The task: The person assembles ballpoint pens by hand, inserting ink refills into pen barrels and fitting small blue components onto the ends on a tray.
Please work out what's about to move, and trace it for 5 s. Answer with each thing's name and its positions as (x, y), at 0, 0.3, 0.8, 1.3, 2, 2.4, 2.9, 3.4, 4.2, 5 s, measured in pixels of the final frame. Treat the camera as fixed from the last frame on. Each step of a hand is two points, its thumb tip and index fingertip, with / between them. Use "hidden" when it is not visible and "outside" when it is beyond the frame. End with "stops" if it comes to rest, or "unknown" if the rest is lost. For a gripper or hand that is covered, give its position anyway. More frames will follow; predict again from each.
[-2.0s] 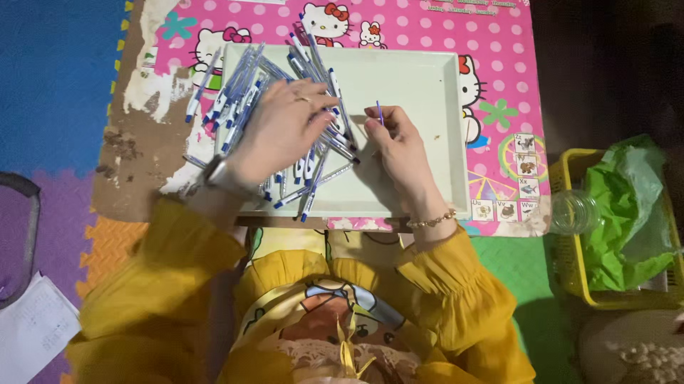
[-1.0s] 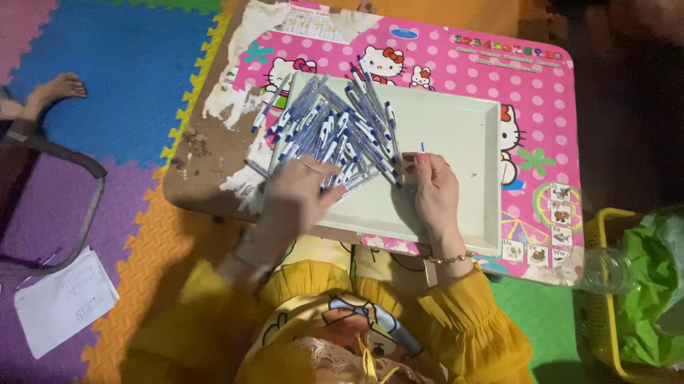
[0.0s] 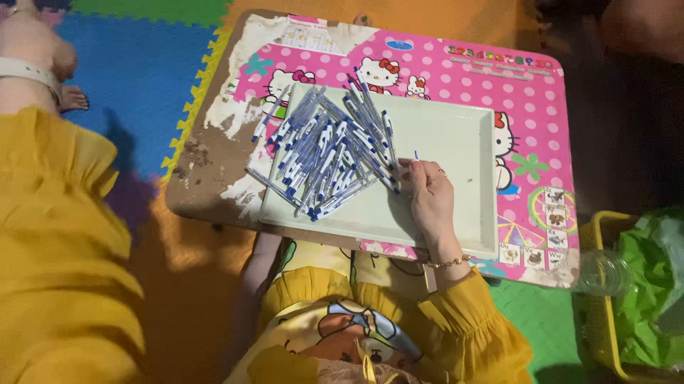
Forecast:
small pile of blue-and-white pens: (331, 147) (331, 147) (331, 147) (336, 149) (330, 149) (334, 148) (328, 151) (330, 146) (319, 140) (318, 131)
thin blue pick tool: (416, 157) (419, 154) (408, 155) (405, 157) (400, 140) (389, 143) (394, 157) (400, 172) (466, 197) (464, 198)
left hand: (75, 30)/(52, 20) (315, 143)/(322, 120) (275, 170)/(255, 144) (293, 116)/(289, 94) (280, 130)/(286, 114) (283, 132)/(289, 114) (307, 135)/(303, 118) (341, 183)/(311, 128) (369, 198)/(372, 165) (363, 170)/(367, 146)
right hand: (413, 159)/(401, 163) (418, 161)/(410, 150) (410, 164)/(403, 151) (408, 164)/(400, 151) (403, 146)/(392, 148) (392, 147)/(383, 150) (349, 166)/(341, 165) (399, 177)/(397, 180) (467, 206)/(465, 200) (464, 205)/(461, 194)

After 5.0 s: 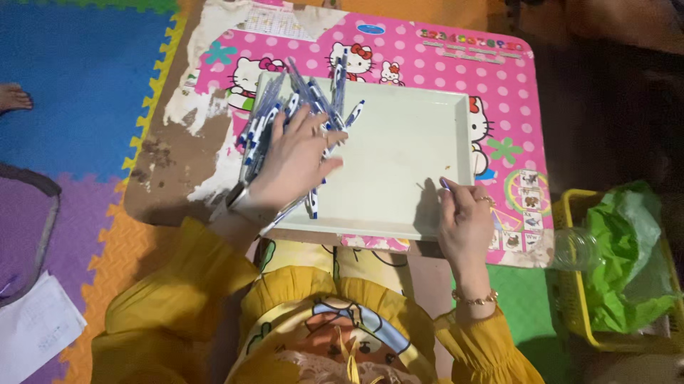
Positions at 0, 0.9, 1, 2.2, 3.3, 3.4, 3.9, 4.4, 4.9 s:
clear pen barrel with white clip: (353, 115) (370, 93) (373, 111) (370, 166) (371, 168) (374, 166) stops
thin blue pick tool: (446, 186) (406, 176) (407, 175) (407, 153) (388, 175) (385, 170) hidden hidden hidden
left hand: (341, 163)/(344, 137) (377, 89)/(372, 93) (377, 115)/(375, 113) (364, 172)/(369, 153) (366, 178)/(371, 159) (368, 179)/(372, 156) (371, 181)/(373, 158) (373, 181)/(379, 153) (371, 183)/(380, 154)
right hand: (446, 193)/(442, 182) (409, 184)/(406, 174) (410, 180)/(407, 172) (410, 159)/(408, 151) (389, 176)/(389, 171) stops

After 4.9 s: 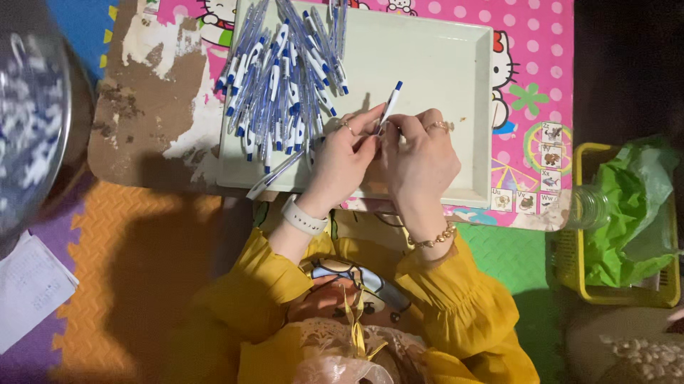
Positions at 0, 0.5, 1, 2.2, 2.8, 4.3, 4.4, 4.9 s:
clear pen barrel with white clip: (383, 119) (388, 128) (387, 131) (386, 124) (372, 115) (335, 124) (355, 110) (420, 135)
blue ink refill: hidden hidden hidden hidden hidden (432, 133) (429, 133) (446, 138)
blue pen plunger: hidden hidden (416, 102) hidden (422, 134) (496, 120) (498, 119) (489, 120)
thin blue pick tool: hidden hidden (458, 99) (451, 112) (441, 123) (502, 110) stops
left hand: (375, 140)/(387, 105) (381, 140)/(388, 111) (379, 138)/(390, 121) (361, 141)/(379, 122) (347, 105)/(356, 93) (319, 134)/(322, 126) (340, 132)/(339, 126) (408, 158)/(404, 156)
right hand: (395, 127)/(395, 123) (419, 97)/(410, 98) (430, 83)/(419, 89) (417, 101)/(398, 103) (396, 135)/(391, 127) (462, 122)/(461, 125) (465, 122)/(462, 125) (459, 115)/(457, 119)

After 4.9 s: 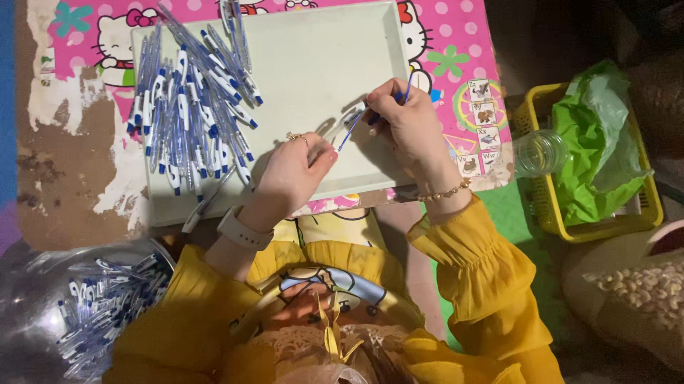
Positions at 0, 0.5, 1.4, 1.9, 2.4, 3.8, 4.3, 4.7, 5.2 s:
steel bowl: (75, 315) (75, 315) (75, 315) (75, 315) (75, 315) (75, 315) (75, 315) (75, 315) outside
large pile of blue-and-white pens: (107, 309) (107, 309) (107, 309) (107, 309) (107, 309) (107, 309) (107, 309) (107, 309) (4, 360)
clear pen barrel with white clip: (337, 128) (300, 80) (301, 47) (315, 35) (283, 50) hidden hidden (330, 85) (330, 85)
blue ink refill: (354, 127) (377, 107) (340, 95) (319, 89) stops
blue pen plunger: (400, 97) (396, 53) (330, 54) (305, 61) (274, 69) stops
thin blue pick tool: (409, 85) (398, 42) (344, 39) (360, 46) (363, 52) hidden hidden (321, 188) (361, 194)
left hand: (330, 154)/(329, 152) (301, 113)/(300, 121) (302, 63)/(293, 81) (316, 59)/(318, 71) (284, 71)/(298, 89) (124, 122)/(113, 101) (90, 185)/(94, 159) outside outside
right hand: (370, 99)/(370, 103) (385, 64)/(392, 79) (344, 57)/(346, 56) (314, 60)/(318, 70) (339, 70)/(336, 75) (239, 55)/(247, 29) (231, 80)/(243, 67) (277, 203)/(269, 187) (316, 204)/(312, 195)

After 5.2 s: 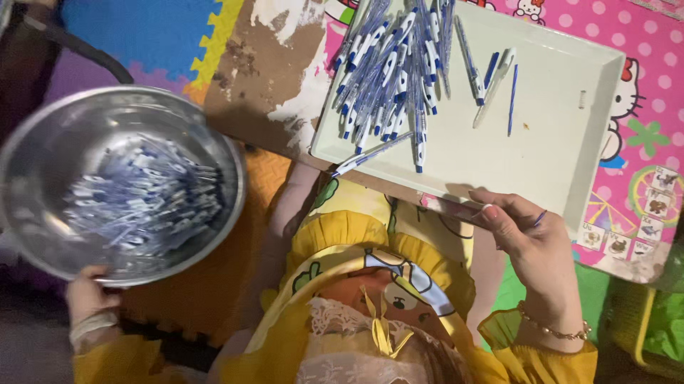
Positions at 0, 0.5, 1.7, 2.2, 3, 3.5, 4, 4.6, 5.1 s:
pale rectangular tray: (465, 112) (465, 112) (506, 132) stops
steel bowl: (121, 186) (70, 149) outside outside outside outside outside outside outside
large pile of blue-and-white pens: (144, 197) (105, 153) outside outside outside (351, 11) (343, 27) stops
thin blue pick tool: (538, 220) (495, 226) (546, 271) (546, 241) hidden hidden hidden hidden hidden
left hand: (127, 291)/(113, 260) (71, 277)/(38, 250) (138, 53)/(118, 50) (178, 18)/outside (190, 51)/(160, 15) outside outside outside outside
right hand: (485, 207)/(473, 195) (458, 222)/(480, 189) (530, 239)/(543, 221) (518, 220)/(528, 192) (339, 122)/(344, 118) (330, 150)/(335, 143) (339, 183)/(308, 171) (326, 164)/(301, 143) (337, 145)/(302, 128)

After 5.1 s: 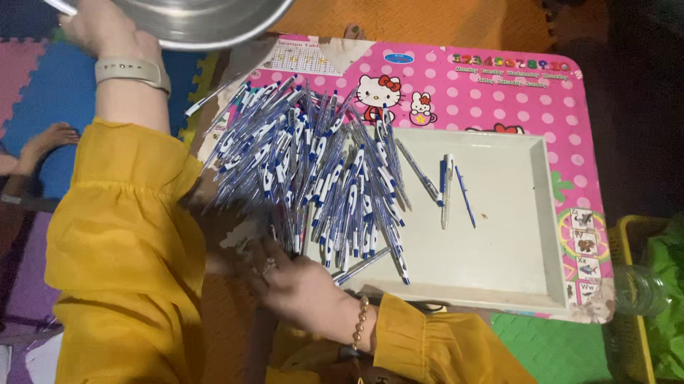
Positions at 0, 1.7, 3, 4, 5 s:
pale rectangular tray: (430, 215) (430, 215) (418, 209) (458, 205) (463, 221)
small pile of blue-and-white pens: (358, 197) (358, 197) (358, 197) (358, 197) (390, 206)
large pile of blue-and-white pens: (273, 149) (273, 149) (273, 149) (279, 156) (286, 171)
thin blue pick tool: hidden hidden (560, 243) (622, 226) hidden
left hand: outside (190, 24)/(181, 36) (214, 151)/(208, 135) (220, 158)/(228, 149) (246, 164)/(252, 144)
right hand: (277, 263)/(238, 263) (463, 228)/(459, 216) (543, 237)/(553, 231) (581, 221)/(591, 221) (411, 211)/(438, 213)

